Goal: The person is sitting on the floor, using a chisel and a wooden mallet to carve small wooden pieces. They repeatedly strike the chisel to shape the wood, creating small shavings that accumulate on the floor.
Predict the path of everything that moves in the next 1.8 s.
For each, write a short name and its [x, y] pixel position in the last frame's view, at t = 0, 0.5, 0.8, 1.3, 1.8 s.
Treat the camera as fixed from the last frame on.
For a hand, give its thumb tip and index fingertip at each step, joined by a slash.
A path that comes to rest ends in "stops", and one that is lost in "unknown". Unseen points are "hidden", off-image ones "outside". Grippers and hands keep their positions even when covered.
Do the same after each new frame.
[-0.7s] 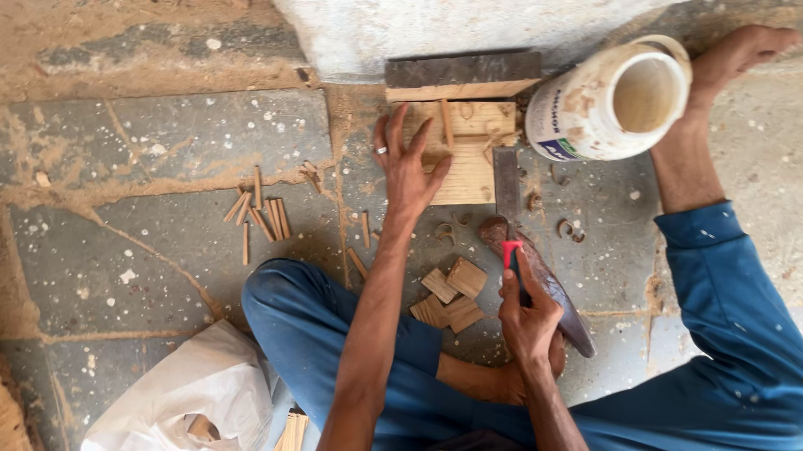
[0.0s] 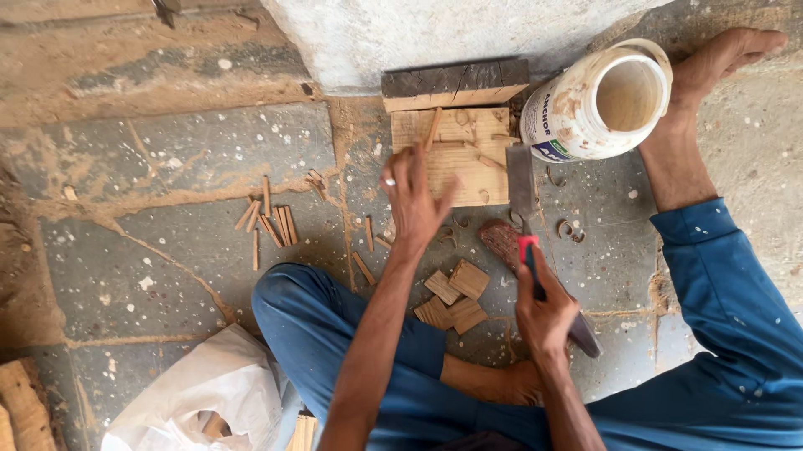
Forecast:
chisel with red and black handle: [526, 223] [541, 275] [533, 267] [476, 228] [471, 224]
thin wooden stick: [433, 129] [436, 121] [437, 123] [450, 134] [450, 134]
left hand: [460, 176]/[422, 142] [444, 122]/[433, 130] [444, 141]/[411, 118] [451, 166]/[394, 119] [447, 162]/[392, 116]
right hand: [526, 269]/[538, 247] [541, 322]/[554, 302] [535, 314]/[548, 293] [478, 275]/[489, 254] [471, 266]/[481, 245]

